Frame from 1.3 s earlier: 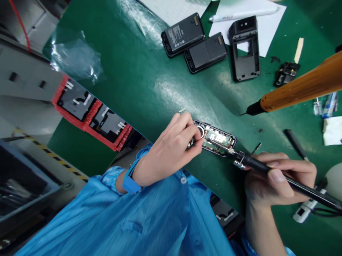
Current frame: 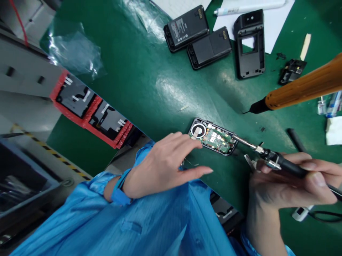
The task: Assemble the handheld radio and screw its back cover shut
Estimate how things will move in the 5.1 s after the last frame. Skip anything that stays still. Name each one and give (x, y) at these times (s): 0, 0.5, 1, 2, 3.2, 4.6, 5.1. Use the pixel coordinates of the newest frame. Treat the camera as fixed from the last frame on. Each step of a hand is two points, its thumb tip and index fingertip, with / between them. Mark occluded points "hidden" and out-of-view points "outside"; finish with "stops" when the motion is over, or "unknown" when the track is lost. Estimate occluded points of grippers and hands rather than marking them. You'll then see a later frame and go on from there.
open radio body with green circuit board: (213, 137) (211, 143) (209, 143) (205, 140) (208, 139) stops
black-handled soldering iron: (287, 166) (293, 169) (295, 173) (294, 170) (284, 166) (263, 163) (262, 163)
small coil of solder wire: (183, 162) hidden hidden (175, 152) hidden (198, 132) (198, 132)
left hand: (211, 164)/(203, 147) (212, 169)/(203, 154) (207, 152)/(198, 141) (188, 149)/(190, 149) (207, 134)/(211, 136) (205, 126)/(215, 116) (205, 126)/(215, 114)
right hand: (309, 172)/(288, 174) (318, 180)/(298, 185) (314, 181)/(304, 191) (313, 176)/(300, 179) (301, 172)/(291, 174) (272, 166)/(276, 166) (270, 166)/(271, 166)

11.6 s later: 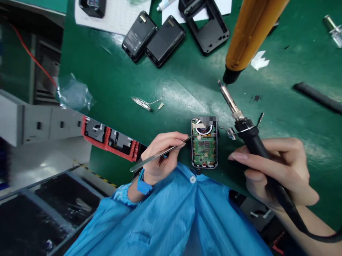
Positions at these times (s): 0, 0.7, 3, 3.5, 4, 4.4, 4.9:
black-handled soldering iron: (258, 149) (261, 149) (264, 179) (264, 180) (268, 182) (267, 181) (270, 183)
metal tweezers: (159, 154) (162, 158) (164, 153) (170, 158) (164, 158) (163, 160) (161, 157)
left hand: (182, 140)/(182, 143) (182, 140)/(185, 145) (185, 137)/(186, 138) (186, 141)/(190, 141) (186, 141)/(187, 143) (183, 141)/(186, 143) (183, 140)/(184, 142)
right hand: (236, 168)/(228, 153) (239, 169)/(230, 155) (277, 196)/(256, 191) (275, 195)/(265, 205) (280, 205)/(280, 197) (279, 203)/(267, 206) (258, 208)/(269, 201)

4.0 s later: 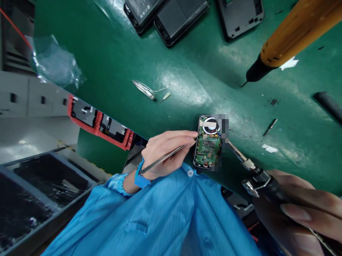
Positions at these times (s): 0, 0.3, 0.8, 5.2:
metal tweezers: (167, 156) (165, 158) (163, 154) (170, 186)
left hand: (191, 139)/(193, 143) (188, 139)/(193, 143) (189, 138)/(190, 141) (187, 158)/(194, 158)
right hand: (285, 219)/(281, 208) (286, 218)/(268, 215) (258, 215)/(268, 208) (282, 202)/(275, 212)

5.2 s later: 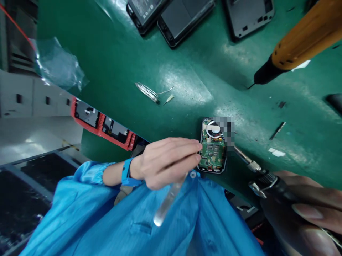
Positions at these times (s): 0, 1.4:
black-handled soldering iron: (283, 196) (228, 152)
metal tweezers: (174, 192) (178, 176)
right hand: (293, 213)/(284, 222) (226, 181)/(215, 154)

